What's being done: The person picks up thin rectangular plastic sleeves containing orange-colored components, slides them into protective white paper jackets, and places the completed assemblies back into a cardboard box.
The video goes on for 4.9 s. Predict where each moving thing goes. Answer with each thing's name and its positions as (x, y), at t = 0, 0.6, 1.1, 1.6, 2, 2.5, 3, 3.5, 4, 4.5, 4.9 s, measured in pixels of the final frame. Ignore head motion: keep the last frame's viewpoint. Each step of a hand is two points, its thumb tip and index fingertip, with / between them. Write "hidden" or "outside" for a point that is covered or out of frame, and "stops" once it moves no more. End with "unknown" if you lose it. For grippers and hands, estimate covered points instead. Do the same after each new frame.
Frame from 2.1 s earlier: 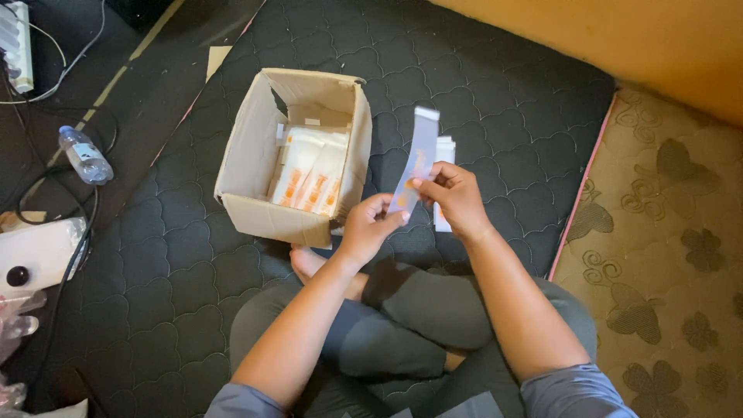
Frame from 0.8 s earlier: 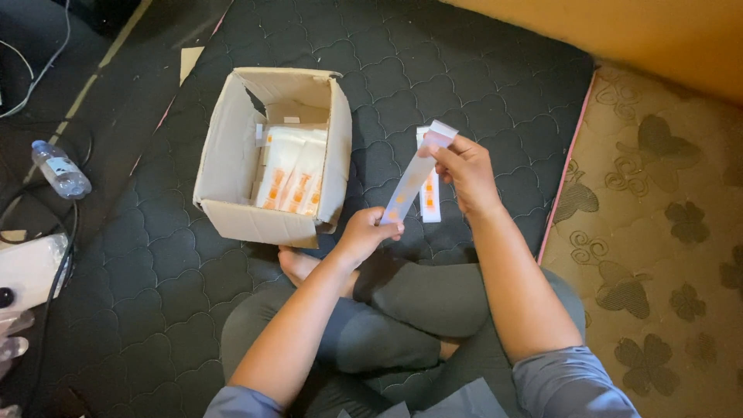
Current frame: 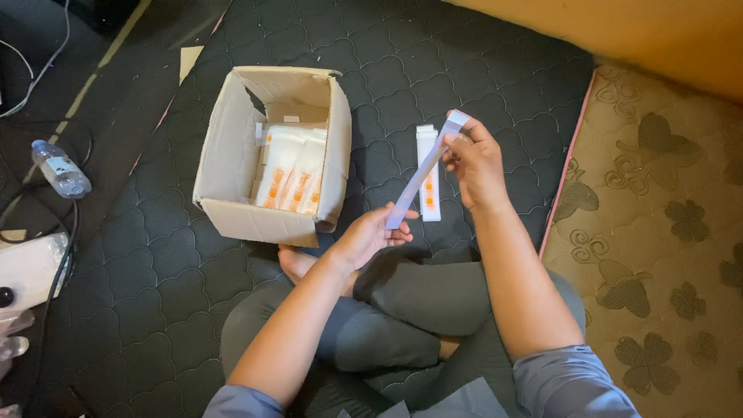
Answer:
translucent plastic sleeve with orange print: (423, 171) (421, 166) (438, 165) (430, 172) stops
translucent plastic sleeve with orange print: hidden hidden hidden hidden hidden hidden hidden (287, 164) (284, 162) (267, 144) (261, 169)
left hand: (391, 201)/(415, 215) (406, 213)/(404, 212) (424, 212)/(421, 202) (423, 214)/(417, 207) (423, 213)/(416, 207) (251, 160)/(250, 154) (282, 184)/(276, 175) (283, 186)/(283, 180) (275, 185)/(280, 183) (250, 158)/(254, 160) (262, 176)/(261, 165)
right hand: (446, 138)/(449, 120) (444, 137)/(443, 127) (451, 139)/(452, 128) (436, 149)/(437, 140) (443, 145)/(442, 137) (352, 143)/(349, 129) (266, 126)/(263, 115) (306, 153)/(312, 147) (298, 142)/(306, 141) (286, 127)/(280, 110) (300, 148)/(300, 100)

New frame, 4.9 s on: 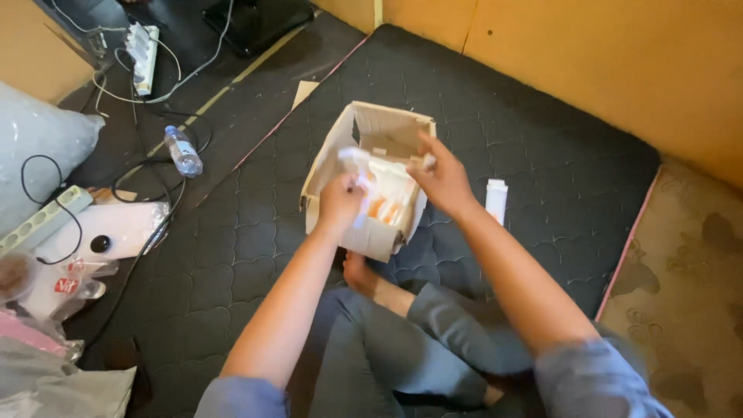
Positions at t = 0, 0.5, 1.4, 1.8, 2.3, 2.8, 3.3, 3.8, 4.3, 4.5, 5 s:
translucent plastic sleeve with orange print: (360, 183) (396, 224) (449, 258) (457, 234) (485, 205) (482, 196) (457, 220) (490, 202) (483, 198) (486, 200) (464, 206)
left hand: (361, 189)/(359, 181) (397, 213)/(383, 194) (452, 273)/(443, 260) (456, 253)/(453, 246) (472, 241)/(464, 236) (467, 243)/(460, 240) (467, 240)/(460, 236) (464, 241)/(459, 237) (457, 229)/(453, 217) (449, 222)/(450, 220) (439, 209)/(444, 213)
right hand: (410, 169)/(420, 133) (479, 227)/(480, 210) (447, 234)/(450, 215) (467, 223)/(486, 185) (488, 205)/(491, 191) (503, 199)/(503, 191) (472, 212)/(475, 229) (500, 202)/(502, 205) (500, 205)/(502, 207) (494, 210)/(495, 211) (497, 210)/(501, 207)

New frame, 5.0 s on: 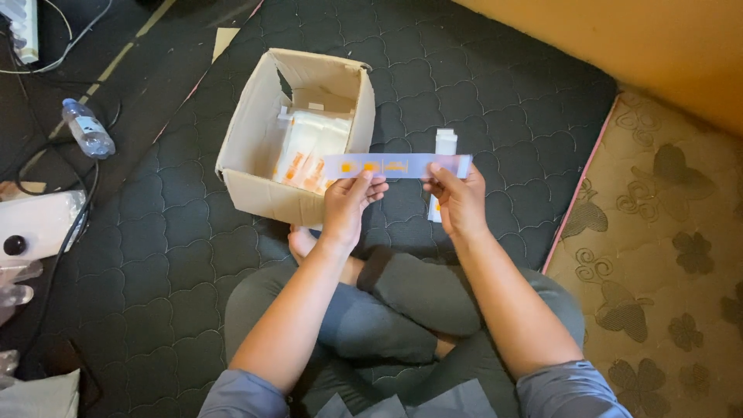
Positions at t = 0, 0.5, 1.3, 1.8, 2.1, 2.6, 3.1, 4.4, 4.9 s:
translucent plastic sleeve with orange print: (397, 166) (378, 167) (377, 158) (400, 165) (409, 177) (429, 158) (439, 159) (413, 159) (412, 159)
left hand: (368, 172)/(376, 176) (377, 174)/(375, 168) (385, 182)/(381, 171) (397, 196)/(390, 171) (406, 204)/(406, 192) (412, 212)/(413, 209) (404, 202)/(402, 197) (370, 177)/(379, 180) (372, 177)/(376, 176)
right hand: (434, 167)/(439, 162) (426, 170)/(431, 164) (401, 192)/(403, 183) (409, 187)/(411, 180) (415, 179)/(418, 172) (433, 165)/(436, 160) (442, 160)/(446, 154) (465, 152)/(464, 152) (465, 152)/(466, 151)

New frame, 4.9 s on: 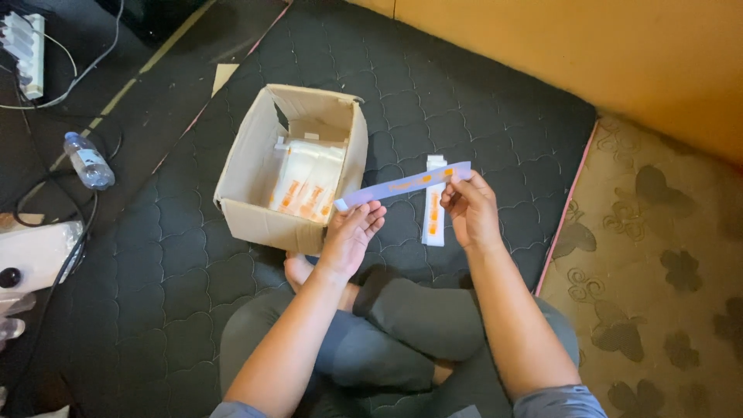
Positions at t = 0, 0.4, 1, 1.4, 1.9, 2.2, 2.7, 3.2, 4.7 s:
translucent plastic sleeve with orange print: (403, 186) (402, 190) (408, 180) (412, 189) (416, 196) (417, 197) (415, 195) (398, 189) (395, 192)
left hand: (365, 204)/(369, 203) (365, 205)/(367, 205) (357, 203)/(359, 203) (358, 203)/(368, 195) (378, 217)/(369, 195) (380, 219)/(370, 198) (376, 213)/(366, 196) (359, 198)/(353, 191) (342, 187)/(329, 166)
right hand: (454, 178)/(455, 178) (451, 179)/(453, 181) (456, 176)/(457, 176) (472, 172)/(468, 165) (461, 181)/(469, 162) (460, 184)/(466, 161) (459, 183)/(463, 163) (448, 189)/(450, 174) (445, 199)/(452, 167)

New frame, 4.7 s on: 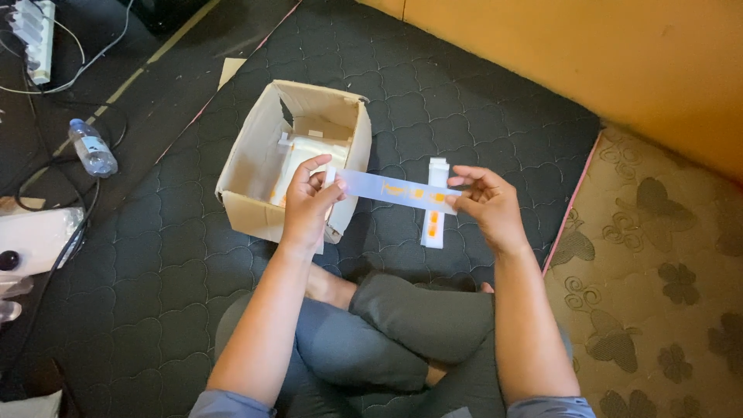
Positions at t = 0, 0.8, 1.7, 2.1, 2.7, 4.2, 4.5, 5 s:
translucent plastic sleeve with orange print: (397, 192) (405, 170) (432, 206) stops
translucent plastic sleeve with orange print: hidden hidden hidden hidden hidden hidden (296, 173) (288, 160)
left hand: (344, 185)/(332, 163) (381, 126)/(372, 115) (432, 171)/(430, 162) (439, 173)/(433, 159) (285, 178)/(281, 168) (267, 177)/(256, 160) stops
right hand: (446, 202)/(454, 169) (439, 219)/(436, 211) (435, 241)/(437, 244) (436, 225)/(453, 239) (394, 198)/(394, 185) (319, 188)/(319, 188) (313, 189)/(317, 184) (292, 169)/(296, 175)

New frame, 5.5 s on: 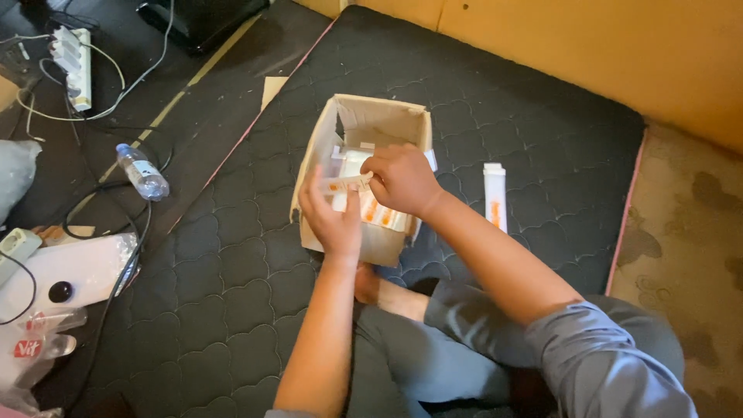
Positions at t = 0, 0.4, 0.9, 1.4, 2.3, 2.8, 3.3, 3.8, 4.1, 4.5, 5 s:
translucent plastic sleeve with orange print: (369, 181) (446, 228) (462, 223) (484, 201) (496, 201) (492, 199) (478, 217) (485, 230) (484, 233) (481, 231) (471, 232)
left hand: (352, 187)/(318, 167) (419, 219)/(402, 194) (431, 214)/(413, 196) (457, 208)/(445, 202) (453, 215)/(448, 204) (451, 209)/(437, 192) (444, 208)/(431, 194) (457, 210)/(448, 199) (450, 209)/(440, 196) stops
right hand: (376, 176)/(367, 177) (461, 224)/(446, 213) (496, 223)/(495, 207) (524, 199)/(526, 180) (541, 190)/(548, 174) (538, 193)/(540, 181) (521, 233)/(511, 218) (491, 232)/(490, 237) (490, 232)/(488, 234) (485, 232)/(484, 230) (477, 232)/(477, 231)

